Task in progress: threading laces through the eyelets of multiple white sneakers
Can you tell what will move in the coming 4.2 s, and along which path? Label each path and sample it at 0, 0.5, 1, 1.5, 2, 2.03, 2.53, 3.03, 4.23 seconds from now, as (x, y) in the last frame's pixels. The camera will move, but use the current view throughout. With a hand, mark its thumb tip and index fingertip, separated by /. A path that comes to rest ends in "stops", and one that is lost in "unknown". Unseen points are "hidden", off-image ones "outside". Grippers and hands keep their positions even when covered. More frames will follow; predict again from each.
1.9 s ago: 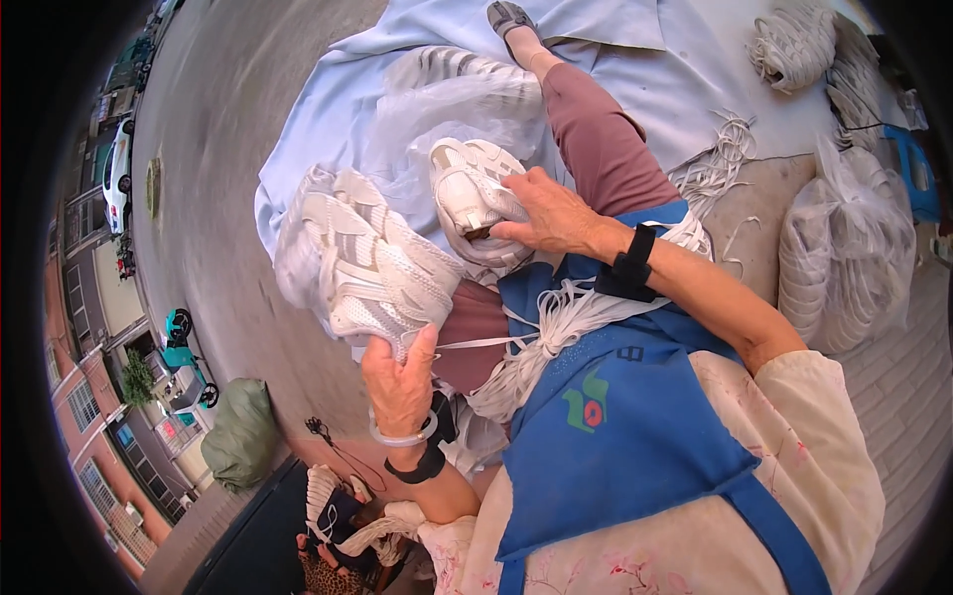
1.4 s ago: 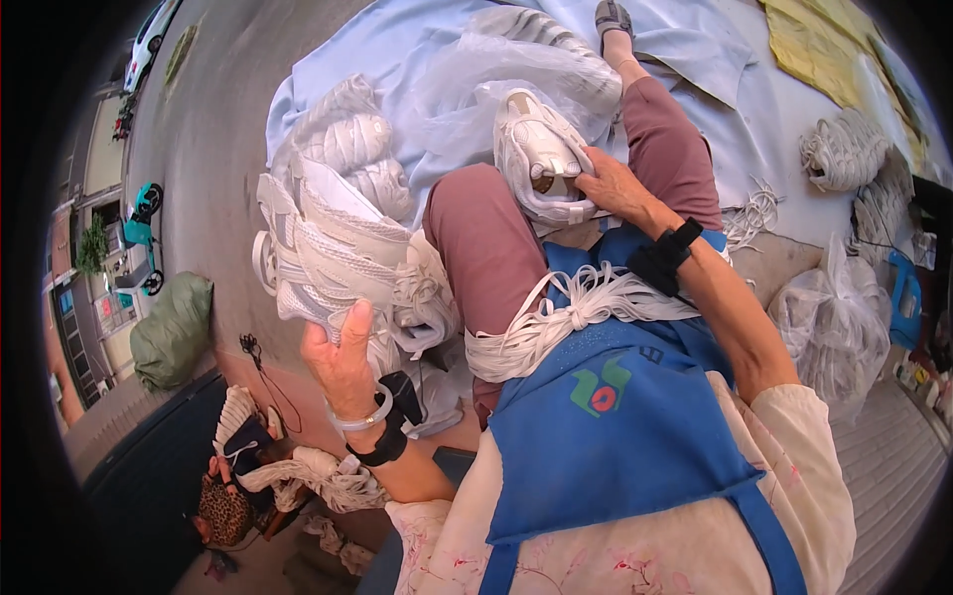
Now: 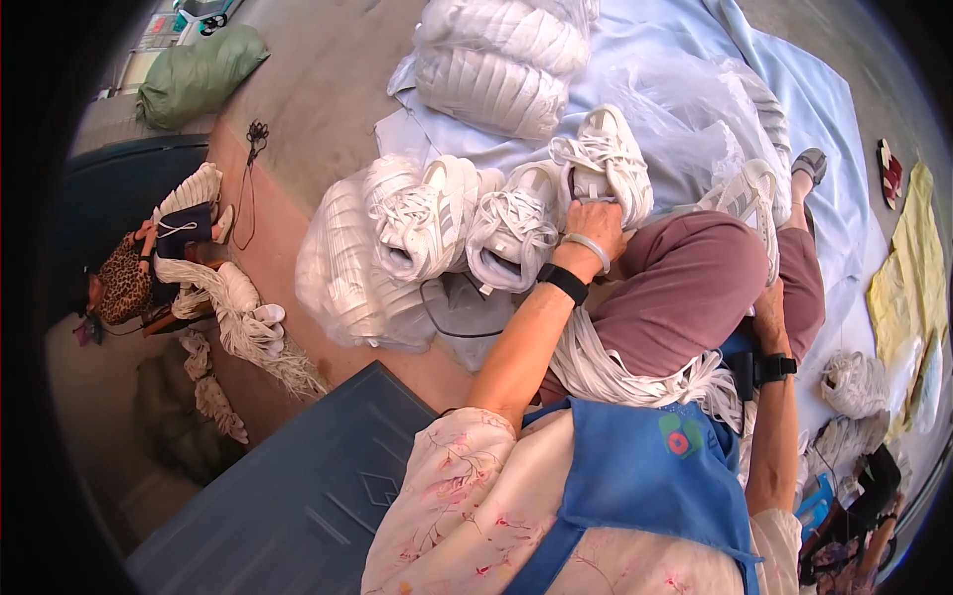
stack of laced white sneaker uppers: (603, 167) (604, 189) (587, 201) (584, 200) (577, 207) (579, 206) (586, 203) (589, 193) (660, 183)
small stack of unlaced white sneaker uppers: (744, 205) (747, 201) (740, 214) (741, 222) (743, 236) (745, 236) (743, 230) (741, 229) (734, 219)
left hand: (617, 229)/(611, 226) (605, 246)/(604, 244) (591, 255)/(589, 251) (589, 258)/(585, 249) (590, 264)/(579, 253) (592, 263)/(582, 252) (604, 253)/(595, 242) (601, 247)/(602, 239) (706, 262)/(732, 223)
right hand: (745, 270)/(745, 260) (745, 270)/(747, 259) (741, 273)/(747, 259) (737, 282)/(751, 262) (739, 290)/(756, 268) (740, 290)/(757, 268) (753, 285)/(759, 269) (748, 280)/(761, 260) (735, 275)/(760, 259)

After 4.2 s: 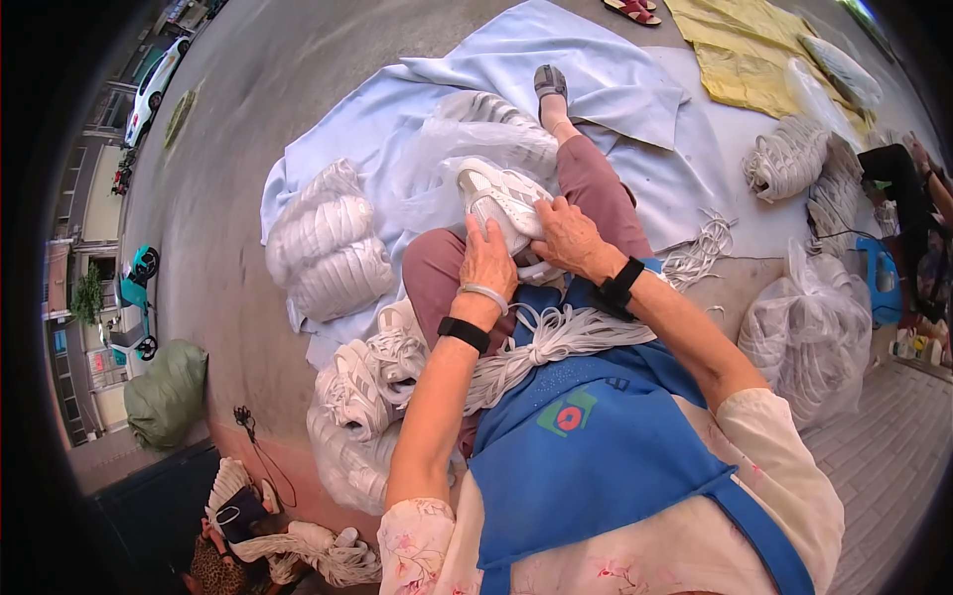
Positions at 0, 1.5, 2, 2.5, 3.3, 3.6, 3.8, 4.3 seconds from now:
small stack of unlaced white sneaker uppers: (506, 208) (525, 227) stops
clear plastic bag: (462, 149) (460, 154) (464, 142) (493, 98) (497, 83) (508, 70) (499, 54) (493, 60)
left hand: (510, 258)/(492, 218) (525, 274)/(494, 223) (433, 211)/(425, 198) (464, 223)/(462, 193) (484, 188)/(487, 188) (493, 159)/(474, 154) (463, 120)/(447, 125) (495, 167)/(491, 168)
right hand: (537, 240)/(540, 209) (531, 158)/(533, 143) (547, 151)/(551, 153) (606, 28)/(601, 32) (560, 178)/(567, 177) (549, 181)/(559, 181) (545, 184)/(562, 183) (527, 155)/(541, 166)

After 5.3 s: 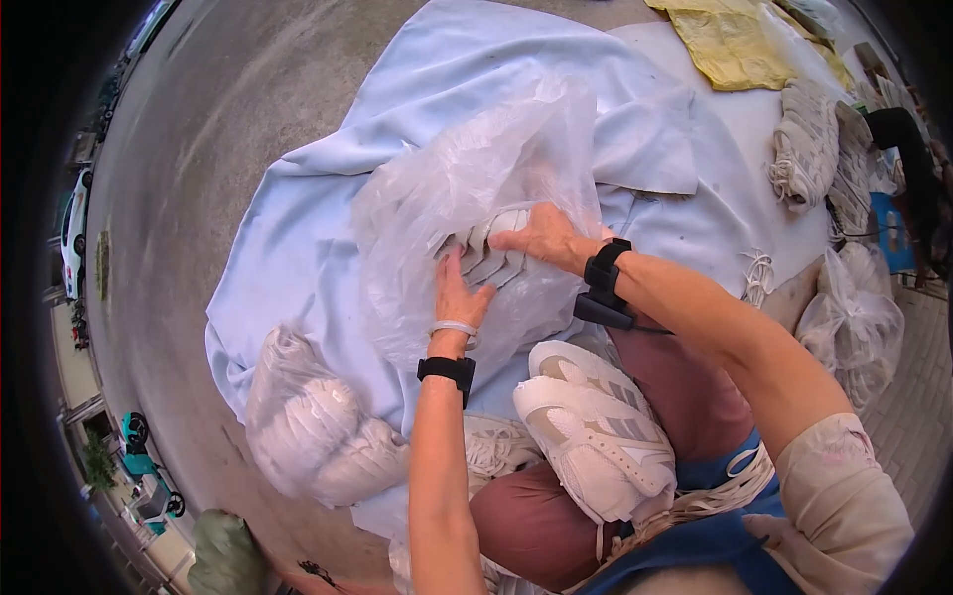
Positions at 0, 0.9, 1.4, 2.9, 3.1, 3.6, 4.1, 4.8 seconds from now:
large stack of unlaced white sneaker uppers: (488, 241) (559, 405) (526, 571) outside outside outside outside outside
left hand: (488, 286)/(454, 246) (358, 289)/(341, 272) (262, 540)/(241, 499) outside outside outside outside outside
right hand: (493, 246)/(518, 237) (591, 309)/(579, 236) (807, 575)/(788, 393) (549, 451)/(541, 415) (623, 435)/(629, 415) (656, 490)/(652, 478) (670, 536)/(626, 499) (646, 514)/(608, 485)

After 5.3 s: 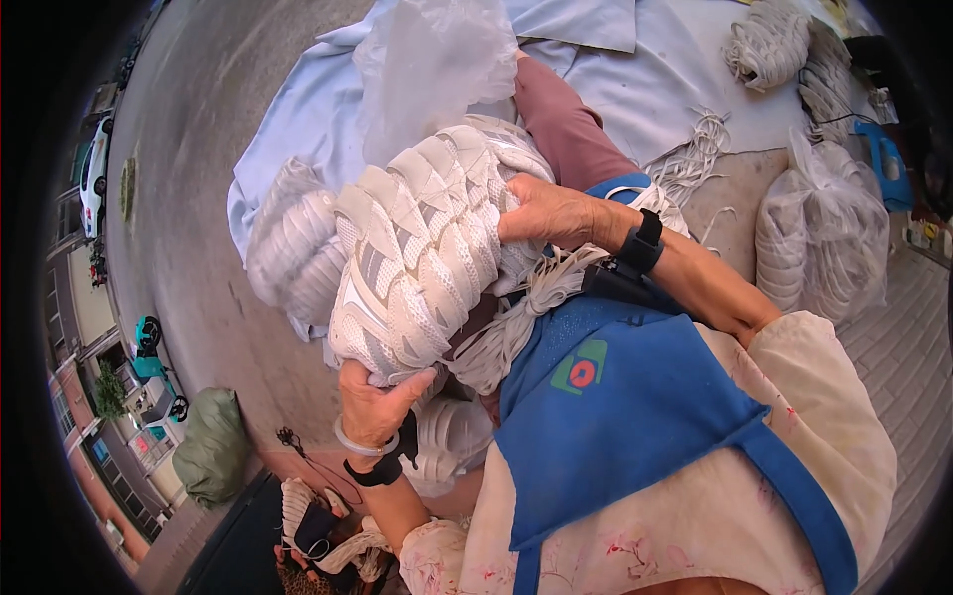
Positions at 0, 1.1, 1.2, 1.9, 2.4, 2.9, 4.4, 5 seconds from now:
large stack of unlaced white sneaker uppers: (421, 250) (423, 256) (418, 260) (413, 263) (416, 228) (424, 213) (493, 218) (424, 199)
left hand: (434, 381)/(405, 335) (431, 386)/(422, 339) (431, 388)/(420, 345) (388, 328)/(374, 292) (455, 342)/(498, 271) (445, 356)/(483, 294) (525, 300)/(456, 235) (553, 195)/(469, 157)
right hand: (488, 236)/(464, 216) (473, 225)/(461, 196) (469, 231)/(459, 200) (459, 256)/(441, 213) (483, 264)/(475, 242) (496, 204)/(476, 187) (535, 167)/(547, 164) (491, 254)/(470, 156)

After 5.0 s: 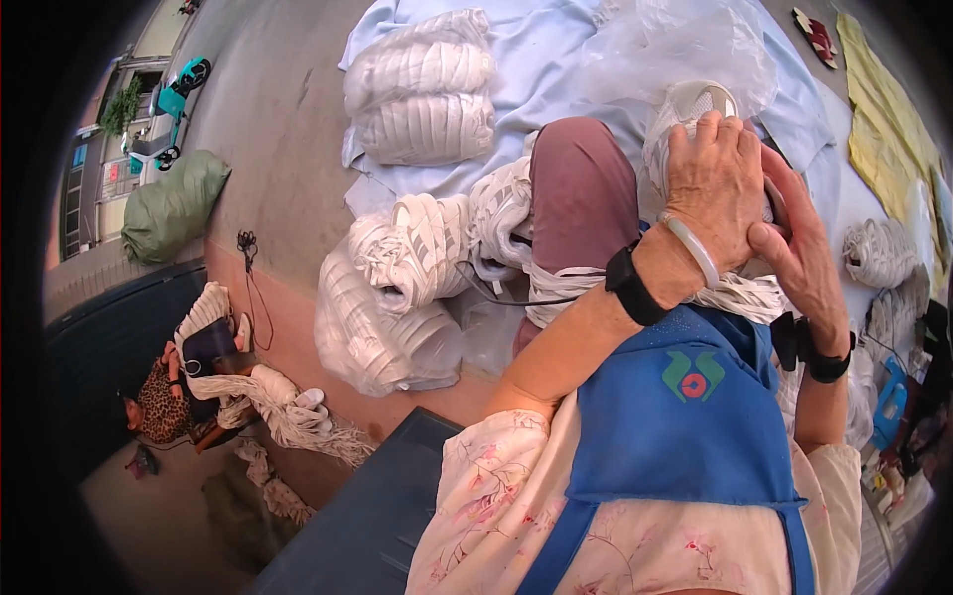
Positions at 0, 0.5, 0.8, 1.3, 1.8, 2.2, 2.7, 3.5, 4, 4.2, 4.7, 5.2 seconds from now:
large stack of unlaced white sneaker uppers: (697, 134) (696, 177) (690, 173) (706, 178) (728, 179) (729, 179) (729, 181) (729, 184) (729, 187) (728, 185) (725, 183) (721, 182)
stack of laced white sneaker uppers: (499, 220) (499, 220) (498, 205) (513, 213) (512, 214) (522, 211) (520, 208) (475, 240) (487, 244) (488, 242) (477, 210) (478, 199)
left hand: (769, 221)/(745, 145) (487, 209)/(465, 200) (534, 236)/(487, 222) (518, 232)/(491, 225) (508, 239)/(499, 224) (529, 238)/(499, 232) (520, 227)/(500, 224) (453, 288)/(462, 269) (457, 291)/(468, 272) (457, 287)/(470, 268) (454, 252)/(464, 234) (457, 242)/(461, 230)
right hand: (758, 218)/(757, 147) (760, 176)/(745, 157) (763, 177)/(745, 160) (772, 174)/(752, 158) (791, 187)/(775, 173) (794, 189)/(775, 176) unknown

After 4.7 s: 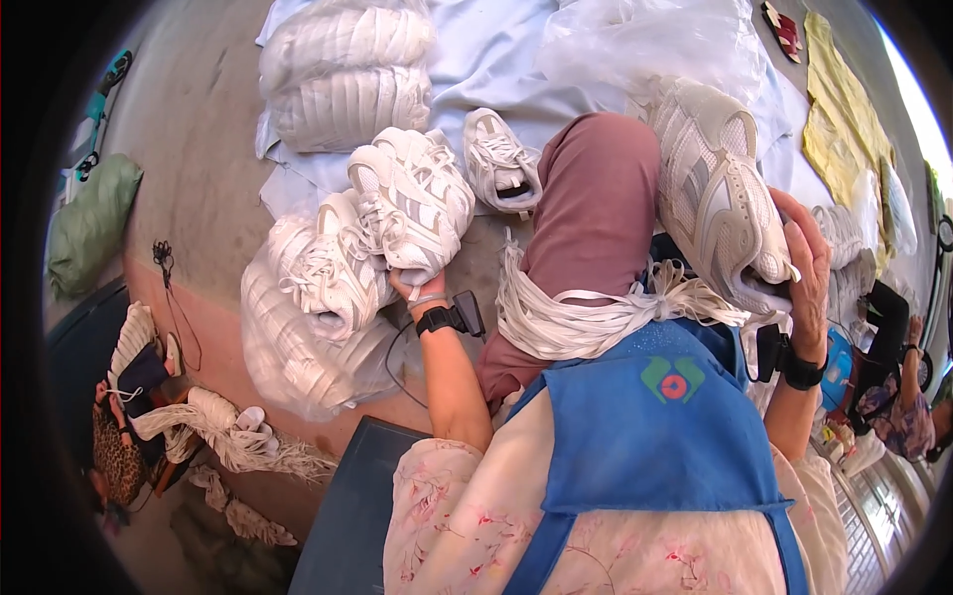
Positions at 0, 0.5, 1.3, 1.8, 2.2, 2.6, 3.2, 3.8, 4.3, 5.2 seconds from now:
large stack of unlaced white sneaker uppers: (721, 193) (717, 191) (721, 194) (719, 191) (717, 189) (715, 192) (722, 188) (739, 205) (741, 206) (746, 183)
stack of laced white sneaker uppers: (412, 201) (413, 189) (416, 188) (407, 184) (407, 186) (408, 190) (426, 188) (454, 208) stops
left hand: (389, 252)/(398, 229) (392, 241)/(394, 225) (490, 226)/(482, 193) (468, 219)/(467, 203) (477, 233)/(478, 206) (433, 240)/(443, 203) (431, 243)/(431, 196) (730, 232)/(749, 179) (723, 204)/(698, 152) (712, 206)/(709, 200)

